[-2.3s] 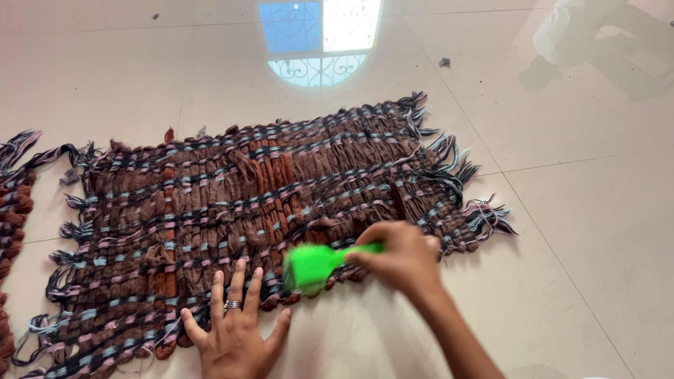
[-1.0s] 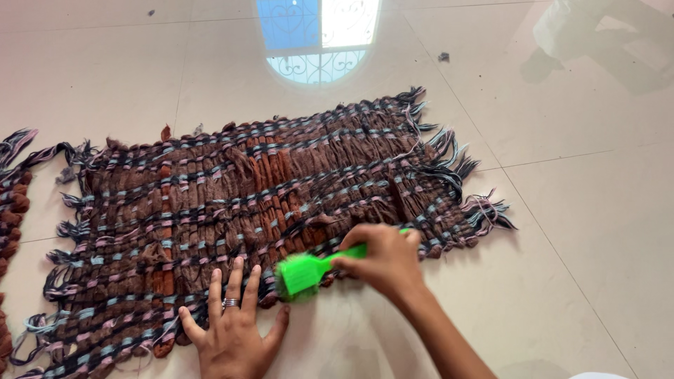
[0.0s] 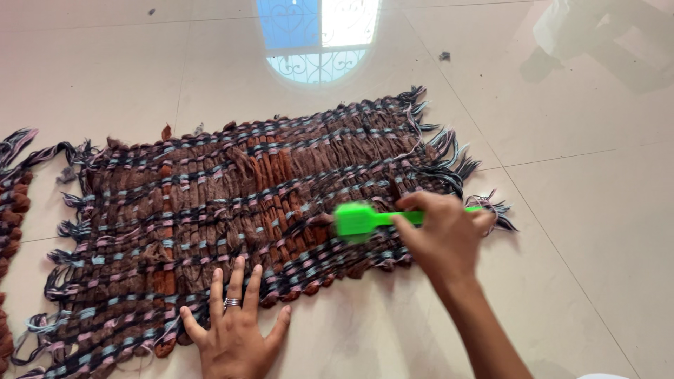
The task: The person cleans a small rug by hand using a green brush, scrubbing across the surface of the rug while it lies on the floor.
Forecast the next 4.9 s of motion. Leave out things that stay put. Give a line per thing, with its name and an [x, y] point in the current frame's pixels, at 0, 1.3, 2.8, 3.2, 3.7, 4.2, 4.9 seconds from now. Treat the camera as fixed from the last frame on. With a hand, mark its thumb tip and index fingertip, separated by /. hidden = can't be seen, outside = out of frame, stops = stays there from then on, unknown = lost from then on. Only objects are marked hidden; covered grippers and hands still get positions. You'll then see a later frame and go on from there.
green scrub brush: [381, 219] [314, 253] [355, 220] [420, 219] [398, 241] [330, 261] [357, 251]
right hand: [393, 217]/[401, 208] [335, 251]/[343, 243] [379, 217]/[385, 203] [438, 218]/[450, 207] [409, 233]/[417, 212] [351, 256]/[359, 246] [376, 248]/[381, 242]

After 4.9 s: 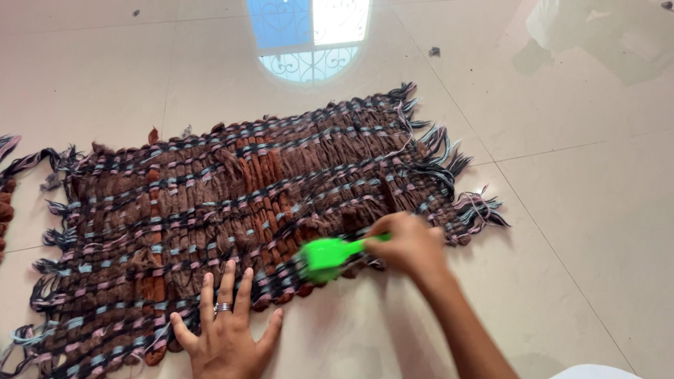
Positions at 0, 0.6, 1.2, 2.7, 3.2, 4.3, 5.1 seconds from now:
green scrub brush: [349, 251] [329, 254] [316, 252] [421, 212] [372, 246] [340, 267] [379, 222]
right hand: [368, 246]/[373, 240] [352, 250]/[358, 244] [339, 244]/[348, 236] [437, 211]/[449, 202] [397, 237]/[404, 223] [367, 252]/[371, 235] [394, 215]/[401, 203]

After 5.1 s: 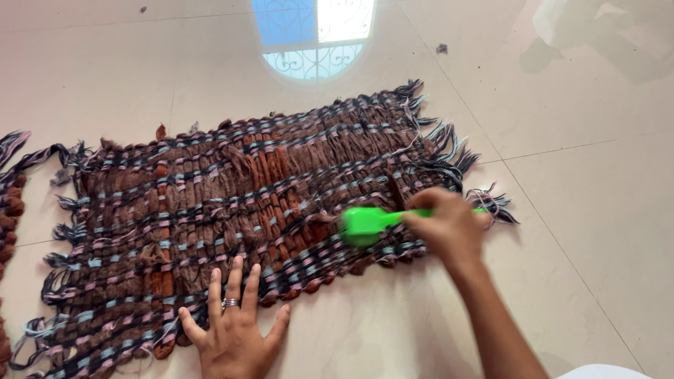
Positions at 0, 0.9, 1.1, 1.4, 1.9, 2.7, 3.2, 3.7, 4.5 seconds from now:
green scrub brush: [385, 220] [385, 189] [336, 255] [430, 215] [409, 224] [432, 220] [413, 187] [405, 193] [358, 214]
brown woven fringed rug: [254, 219] [254, 219] [254, 219] [254, 219] [254, 219] [267, 230] [267, 224] stops
left hand: [283, 309]/[253, 263] [283, 307]/[254, 262] [284, 307]/[253, 260] [284, 307]/[254, 260] [283, 308]/[254, 260] [291, 291]/[270, 252] stops
right hand: [401, 213]/[408, 202] [409, 194]/[412, 194] [341, 249]/[361, 245] [426, 212]/[444, 216] [411, 217]/[413, 217] [433, 221]/[436, 214] [417, 192]/[416, 183] [415, 198]/[414, 188] [372, 217]/[367, 209]

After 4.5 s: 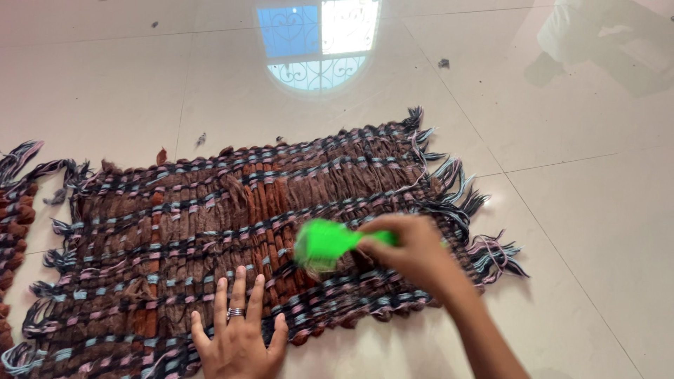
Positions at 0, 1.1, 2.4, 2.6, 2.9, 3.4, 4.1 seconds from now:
green scrub brush: [350, 241] [377, 206] [327, 213] [345, 211] [311, 201] [296, 220] [326, 180]
left hand: [278, 318]/[257, 273] [277, 315]/[263, 268] [290, 277]/[264, 234] stops
right hand: [365, 245]/[359, 236] [393, 217]/[389, 204] [341, 217]/[338, 213] [358, 210]/[354, 205] [328, 209]/[323, 202] [313, 217]/[308, 223] [344, 196]/[337, 180]

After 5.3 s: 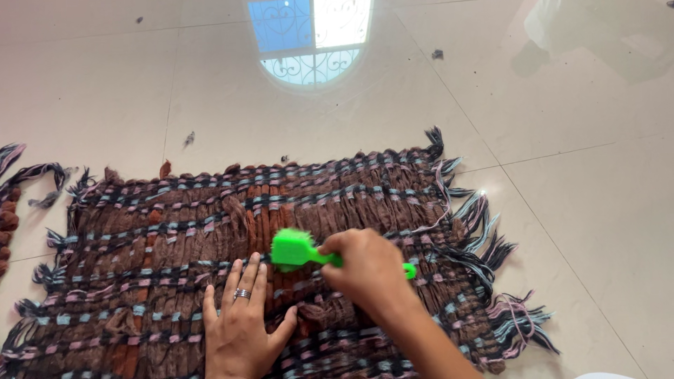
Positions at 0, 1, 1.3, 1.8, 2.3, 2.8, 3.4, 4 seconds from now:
green scrub brush: [314, 254] [319, 247] [304, 252] [306, 262] [320, 258] [326, 252] [358, 233] [379, 210]
right hand: [333, 265]/[324, 253] [325, 246]/[324, 241] [312, 253]/[310, 250] [317, 261]/[317, 262] [328, 257]/[326, 252] [338, 257]/[334, 248] [367, 238]/[362, 229] [386, 220]/[377, 212]

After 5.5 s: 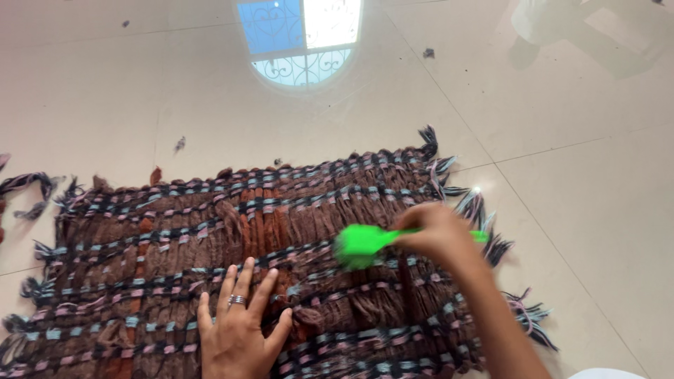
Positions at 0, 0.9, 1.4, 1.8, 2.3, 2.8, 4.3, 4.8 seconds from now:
green scrub brush: [384, 240] [325, 236] [351, 191] [390, 180] [393, 185] [378, 185] [307, 210] [323, 196]
left hand: [287, 312]/[272, 266] [279, 288]/[258, 290] [278, 286]/[257, 247] stops
right hand: [391, 243]/[395, 231] [345, 239]/[344, 233] [368, 206]/[367, 199] [407, 188]/[407, 173] [411, 191]/[411, 181] [404, 201]/[397, 193] [333, 219]/[329, 211] [348, 210]/[345, 201]

